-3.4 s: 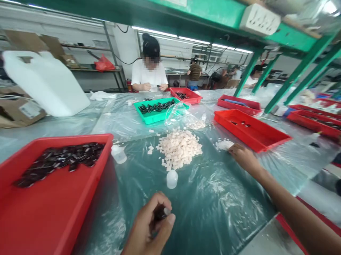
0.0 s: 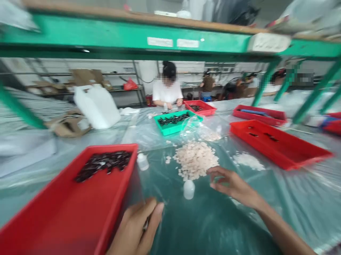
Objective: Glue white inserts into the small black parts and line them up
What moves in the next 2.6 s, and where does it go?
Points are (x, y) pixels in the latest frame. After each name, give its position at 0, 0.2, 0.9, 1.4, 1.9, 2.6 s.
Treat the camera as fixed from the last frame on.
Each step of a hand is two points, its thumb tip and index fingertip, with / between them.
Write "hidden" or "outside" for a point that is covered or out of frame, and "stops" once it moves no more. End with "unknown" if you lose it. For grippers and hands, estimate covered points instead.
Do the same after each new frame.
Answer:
translucent glue bottle: (189, 189) (189, 189) (186, 183) (197, 177) (199, 185) (203, 191)
right hand: (209, 184)/(207, 174) (199, 197)/(194, 179) (187, 182)/(184, 176) (198, 182)/(192, 170) (200, 187)/(194, 177) (206, 191)/(196, 184)

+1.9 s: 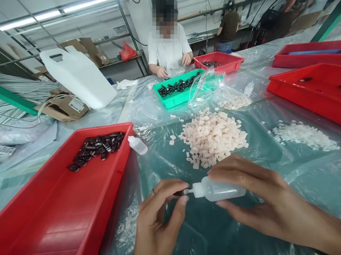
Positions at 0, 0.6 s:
translucent glue bottle: (218, 189) (228, 199)
small black plastic part: (180, 193) (190, 197)
right hand: (222, 195)/(209, 181) (236, 210)/(213, 191)

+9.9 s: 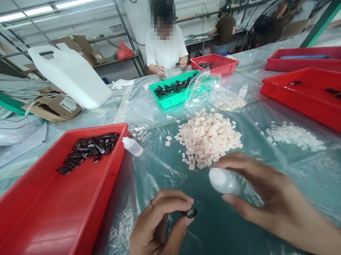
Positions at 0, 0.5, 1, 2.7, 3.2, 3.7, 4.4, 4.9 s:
translucent glue bottle: (225, 181) (202, 187) stops
small black plastic part: (189, 212) (195, 232) outside (193, 241) (186, 246) (177, 251) (194, 254) (196, 251)
small white insert: hidden hidden (235, 182) hidden hidden (191, 246) hidden hidden
right hand: (222, 192)/(217, 172) (238, 151)/(235, 153) (234, 181)/(233, 178) unknown

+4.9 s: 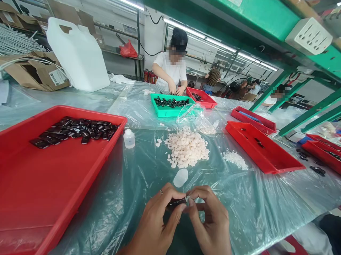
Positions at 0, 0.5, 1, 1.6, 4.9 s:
red plastic tray of black parts: (53, 169) (53, 169) (53, 169) (53, 169) (315, 237)
left hand: (182, 202)/(186, 205) (177, 202)/(183, 205) (174, 200)/(183, 199) (176, 203)/(185, 202) outside
right hand: (191, 202)/(188, 201) (191, 201)/(186, 199) (189, 201)/(185, 201) (188, 201)/(184, 198) outside

